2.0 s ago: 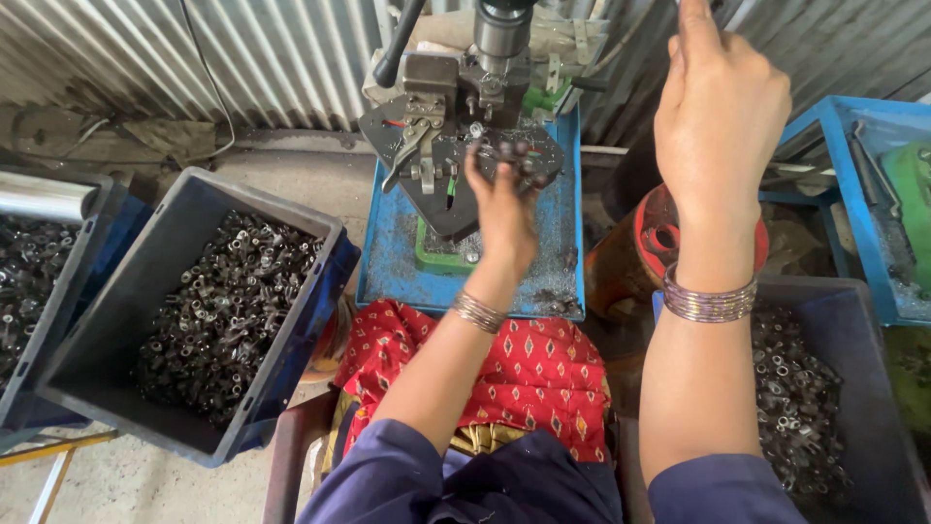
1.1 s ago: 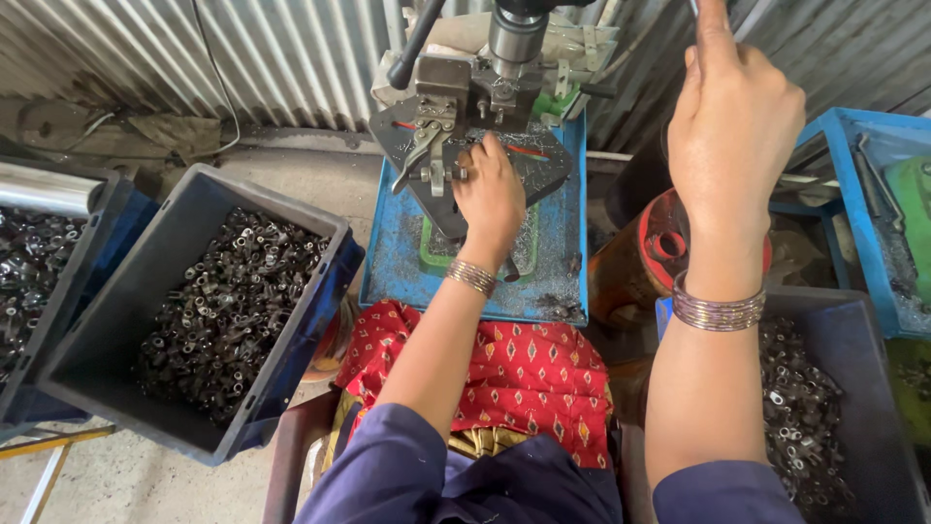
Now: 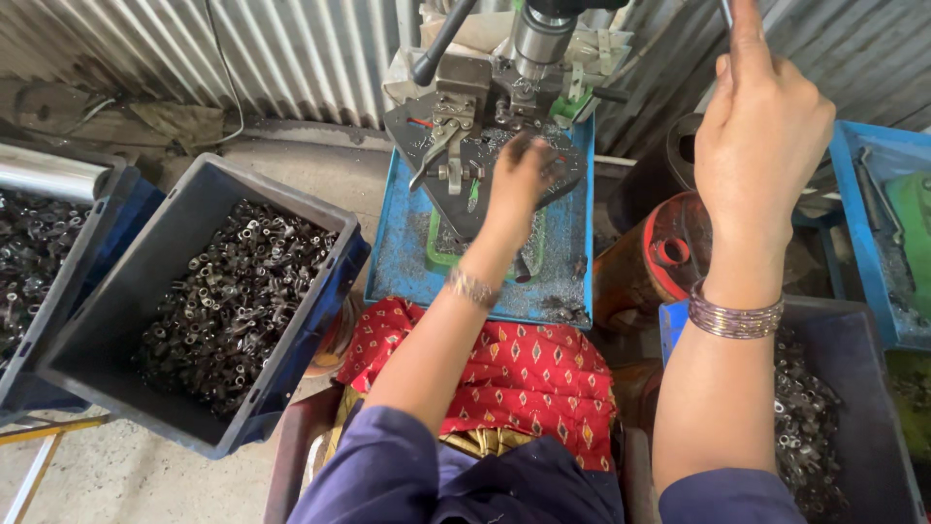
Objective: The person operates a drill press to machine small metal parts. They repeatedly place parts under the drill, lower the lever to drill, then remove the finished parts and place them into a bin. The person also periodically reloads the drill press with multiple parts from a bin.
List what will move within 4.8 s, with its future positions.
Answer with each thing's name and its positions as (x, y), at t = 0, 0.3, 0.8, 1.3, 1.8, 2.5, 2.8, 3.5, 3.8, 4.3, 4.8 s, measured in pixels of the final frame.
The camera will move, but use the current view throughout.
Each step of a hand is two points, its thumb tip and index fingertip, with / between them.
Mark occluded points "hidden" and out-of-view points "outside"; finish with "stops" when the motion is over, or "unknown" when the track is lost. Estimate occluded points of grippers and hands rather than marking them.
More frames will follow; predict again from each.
drill press feed lever: (726, 13) (727, 13) (709, 1) (705, 3) (705, 10) (702, 7) (699, 5) (721, 14) (732, 19) (734, 20) hidden
metal toggle clamp: (444, 146) (469, 149) (492, 143) (494, 146) (495, 144) (493, 143) (492, 144) (484, 147) (450, 113) (443, 139) (443, 139)
small dark metal part: (518, 127) hidden hidden hidden hidden hidden hidden hidden hidden (519, 142) (623, 217)
left hand: (532, 131)/(528, 125) (456, 81)/(425, 65) (485, 75)/(454, 51) (483, 76)/(452, 55) (484, 75)/(454, 55) (480, 73)/(453, 56) (480, 74)/(456, 58) (464, 97)/(432, 81) (484, 146)/(473, 119) (519, 153)/(503, 131) (632, 231)/(623, 210)
right hand: (726, 60)/outside (727, 63)/outside (706, 88)/(724, 24) (697, 93)/(714, 28) (698, 86)/(716, 25) (690, 67)/(713, 8) (687, 64)/(713, 1) (680, 84)/(704, 10) (722, 73)/(750, 1) (728, 64)/outside (730, 64)/(735, 61)

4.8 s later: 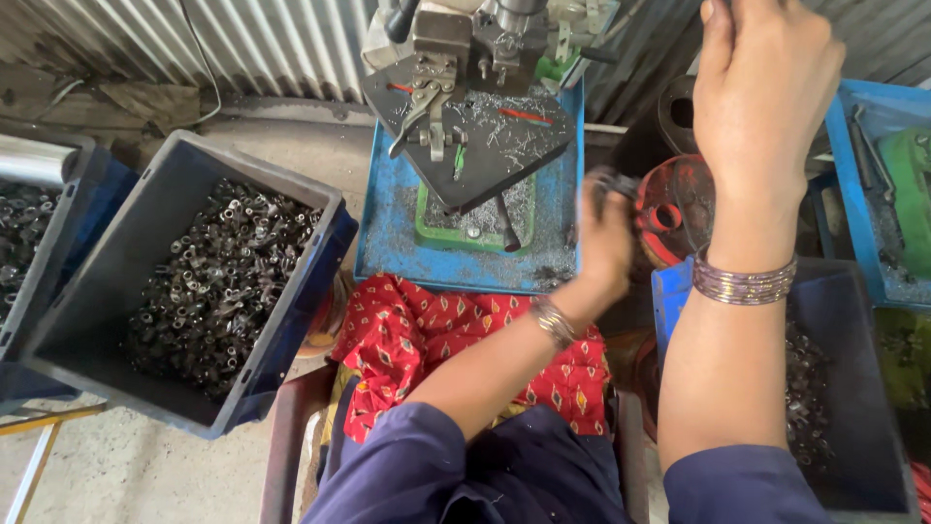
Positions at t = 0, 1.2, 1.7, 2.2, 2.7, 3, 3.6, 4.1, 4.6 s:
handful of small metal parts: hidden hidden hidden hidden hidden hidden (252, 227) (246, 237) (217, 264)
left hand: (623, 197)/(614, 176) (325, 230)/(275, 192) (324, 238)/(276, 192) (319, 240)/(277, 207) (319, 242)/(274, 212) (317, 244)/(271, 214) (315, 239)/(274, 211) (300, 236)/(264, 225) (255, 251)/(238, 256)

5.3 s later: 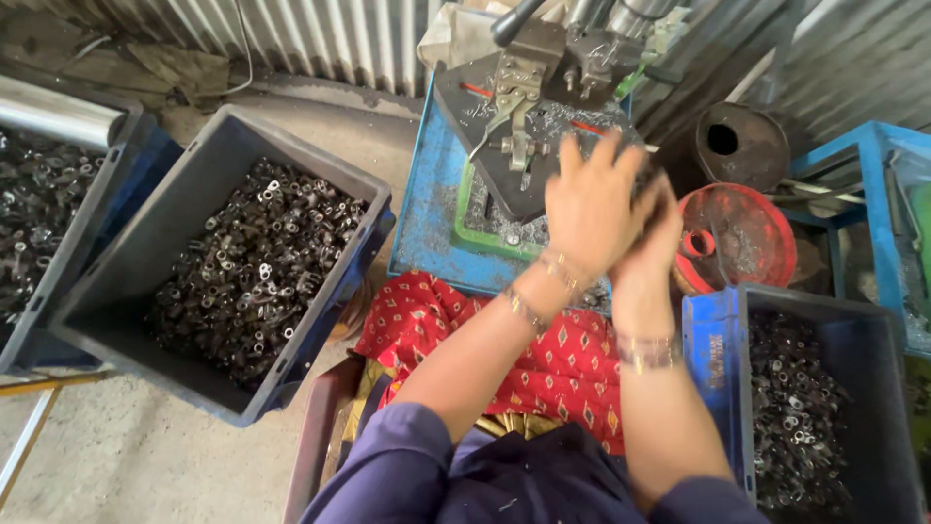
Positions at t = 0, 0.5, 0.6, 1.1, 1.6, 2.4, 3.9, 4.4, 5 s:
handful of small metal parts: (628, 189) (569, 125) stops
handful of small metal parts: hidden hidden hidden hidden (276, 271) (272, 272) (626, 170) (593, 182) (640, 177)
left hand: (654, 187)/(637, 149) (521, 262)/(525, 226) (489, 274)/(489, 240) (324, 285)/(269, 250) (341, 296)/(302, 255) (307, 296)/(298, 260) (665, 220)/(665, 171) (688, 209)/(651, 157) (562, 264)/(556, 222)
right hand: (670, 174)/(644, 157) (587, 130)/(624, 101) (548, 169)/(609, 118) (579, 187)/(633, 140) (552, 328)/(556, 308) (549, 323)/(548, 312) (659, 204)/(618, 173) (644, 206)/(617, 173) (691, 171)/(664, 151)

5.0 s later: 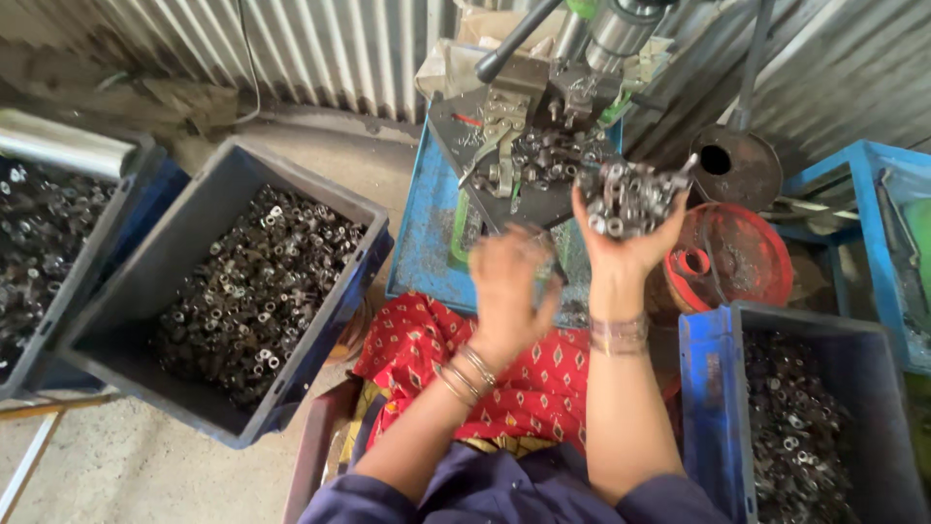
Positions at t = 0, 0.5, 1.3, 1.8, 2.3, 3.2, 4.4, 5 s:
handful of small metal parts: (630, 198) (562, 157) (537, 169) (548, 169) (551, 170) (551, 170) (534, 176) (547, 174)
left hand: (555, 284)/(548, 244) (542, 226)/(486, 154) (545, 222)/(477, 151) (559, 207)/(453, 160) (512, 184)/(461, 138) (450, 353)/(431, 318) (534, 230)/(473, 162) (546, 229)/(478, 153)
right hand: (679, 192)/(652, 173) (559, 170)/(588, 134) (566, 166)/(594, 131) (638, 141)/(661, 120) (639, 208)/(634, 187) (542, 238)/(552, 220) (539, 196)/(541, 161) (543, 182)/(541, 154)

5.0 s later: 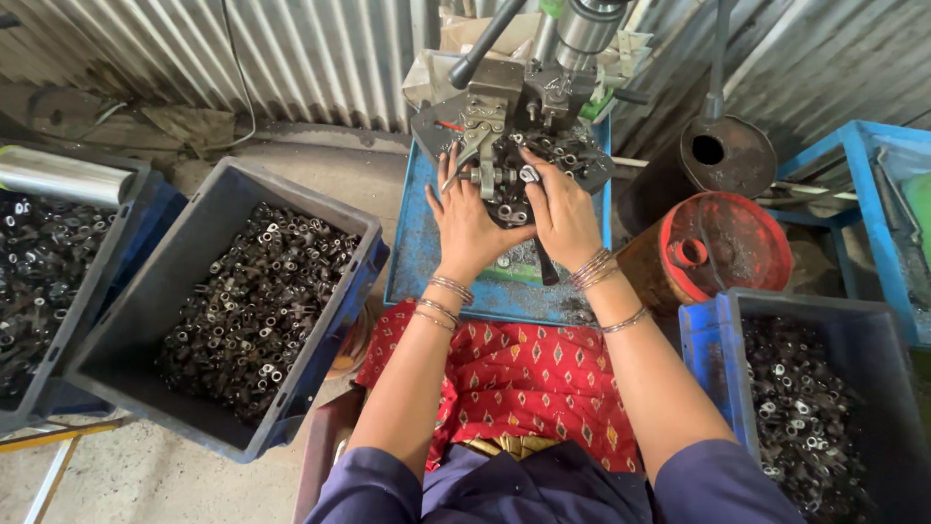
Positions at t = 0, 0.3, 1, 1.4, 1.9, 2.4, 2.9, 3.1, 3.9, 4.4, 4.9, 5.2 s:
metal toggle clamp: (480, 141) (480, 141) (480, 141) (480, 141) (480, 141) (480, 141) (480, 141) (480, 141) (480, 141) (488, 122) (509, 145) (511, 145)
small metal rocker part: (529, 173) (525, 154) (578, 138) (547, 135) (560, 141) (566, 133) (543, 136) (544, 131) (552, 122) stops
left hand: (538, 228)/(466, 157) (538, 220)/(466, 154) (545, 205)/(461, 152) (534, 253)/(463, 201) (485, 306)/(465, 274) (484, 321)/(474, 297) (483, 328)/(473, 304) (484, 341)/(477, 319) (520, 367)/(518, 343) (482, 115)/(473, 88) (485, 79)/(464, 80) (484, 72)/(464, 91)
right hand: (529, 181)/(525, 155) (526, 163)/(527, 149) (574, 151)/(590, 126) (546, 147)/(558, 123) (573, 145)/(576, 132) (580, 125)/(587, 117) (560, 134)/(568, 124) (560, 121)/(573, 115) (540, 127)/(560, 121) (623, 213)/(631, 202) (642, 285)/(647, 272) (865, 77)/(886, 77)

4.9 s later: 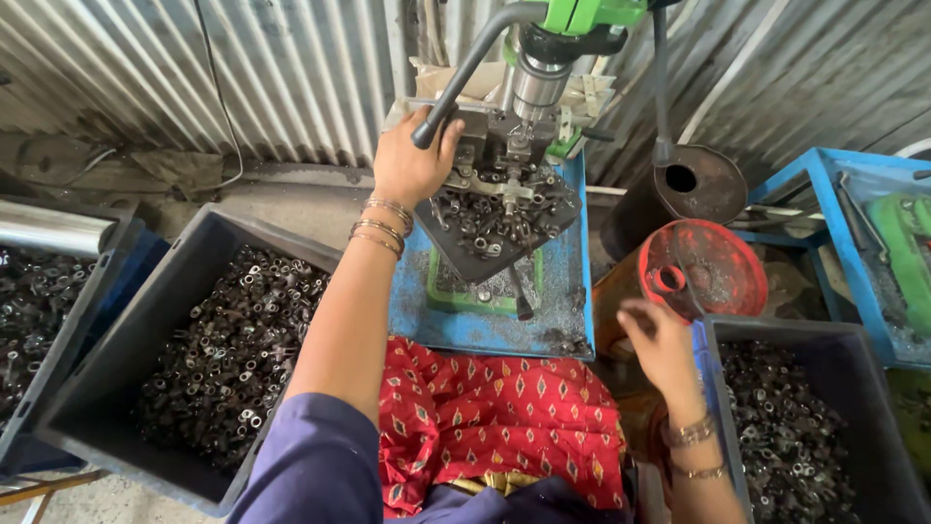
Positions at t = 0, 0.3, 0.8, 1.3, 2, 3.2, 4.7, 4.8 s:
drill press feed lever: (660, 84) (660, 84) (660, 84) (721, 68) (675, 100) (667, 92) (656, 68) (656, 72)
left hand: (457, 123)/(439, 124) (456, 116)/(438, 134) (456, 116)/(440, 132) (456, 114)/(441, 128) (449, 113)/(428, 143) (446, 108)/(422, 145) (445, 115)/(433, 120) (440, 116)/(428, 113)
right hand: (621, 313)/(626, 300) (794, 122)/(812, 122) (776, 66)/(814, 74) (701, 102)/(726, 157) (659, 105)/(675, 136) (657, 95)/(669, 128) (643, 69)/(652, 90) (646, 81)/(656, 104)

